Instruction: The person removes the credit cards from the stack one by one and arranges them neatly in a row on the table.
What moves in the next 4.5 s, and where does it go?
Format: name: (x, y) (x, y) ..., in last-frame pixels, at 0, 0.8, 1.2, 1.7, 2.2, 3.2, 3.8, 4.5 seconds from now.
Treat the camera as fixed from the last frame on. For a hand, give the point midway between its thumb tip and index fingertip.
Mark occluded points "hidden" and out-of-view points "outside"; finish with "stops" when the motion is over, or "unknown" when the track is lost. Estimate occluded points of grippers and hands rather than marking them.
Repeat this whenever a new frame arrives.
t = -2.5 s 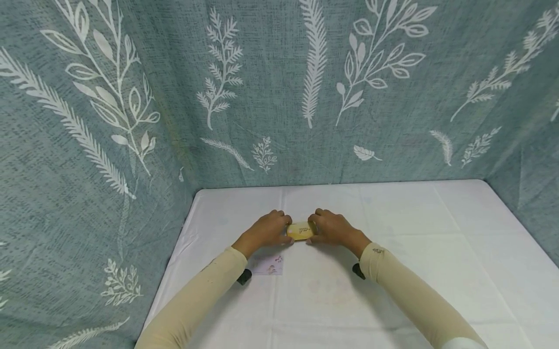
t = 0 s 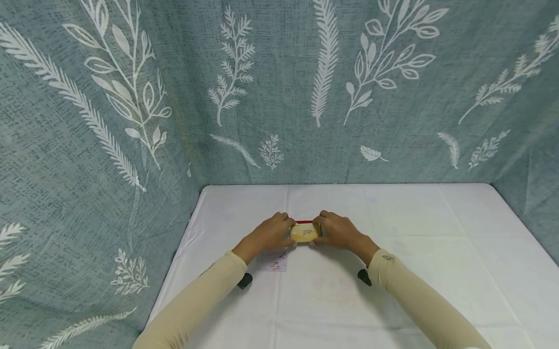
yellow credit card: (305, 233) (306, 234) (307, 236) (307, 238) (308, 240) (307, 242) (308, 244) (308, 248)
left hand: (284, 233) (286, 235) (286, 237) (287, 238) (286, 240) (285, 242) (286, 244) (287, 247)
right hand: (301, 233) (302, 235) (302, 237) (303, 238) (303, 240) (302, 243) stops

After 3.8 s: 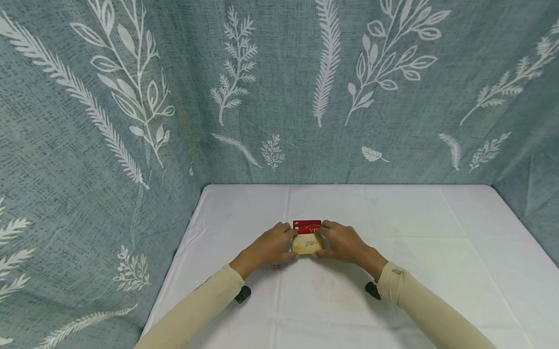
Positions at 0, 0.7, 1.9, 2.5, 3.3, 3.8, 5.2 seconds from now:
yellow credit card: (308, 243) (308, 247) (307, 253) (307, 255) stops
left hand: (287, 243) (287, 246) (286, 252) (286, 254) stops
right hand: (303, 244) (303, 247) (302, 253) stops

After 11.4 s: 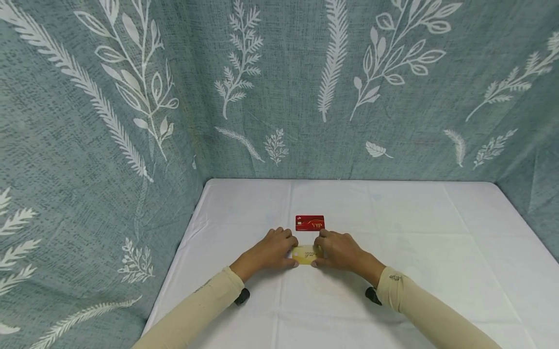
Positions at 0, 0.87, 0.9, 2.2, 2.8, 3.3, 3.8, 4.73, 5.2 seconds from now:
left hand: (286, 253) (286, 250) (286, 250) (285, 231) (286, 226) (287, 225) stops
right hand: (301, 253) (301, 251) (301, 251) (308, 230) (307, 224) stops

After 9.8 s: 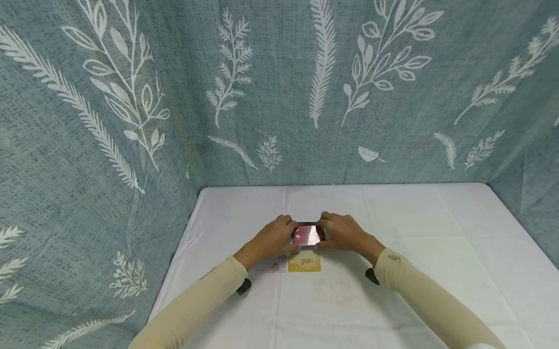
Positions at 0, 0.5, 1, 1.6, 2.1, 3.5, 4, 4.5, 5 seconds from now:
red VIP credit card: (308, 235) (311, 238) (313, 242) (316, 245) (316, 248) (323, 255) (325, 255) stops
left hand: (288, 236) (290, 238) (291, 241) (294, 244) (293, 247) (300, 255) stops
right hand: (305, 235) (308, 238) (309, 242) (312, 245) (312, 248) (319, 255) stops

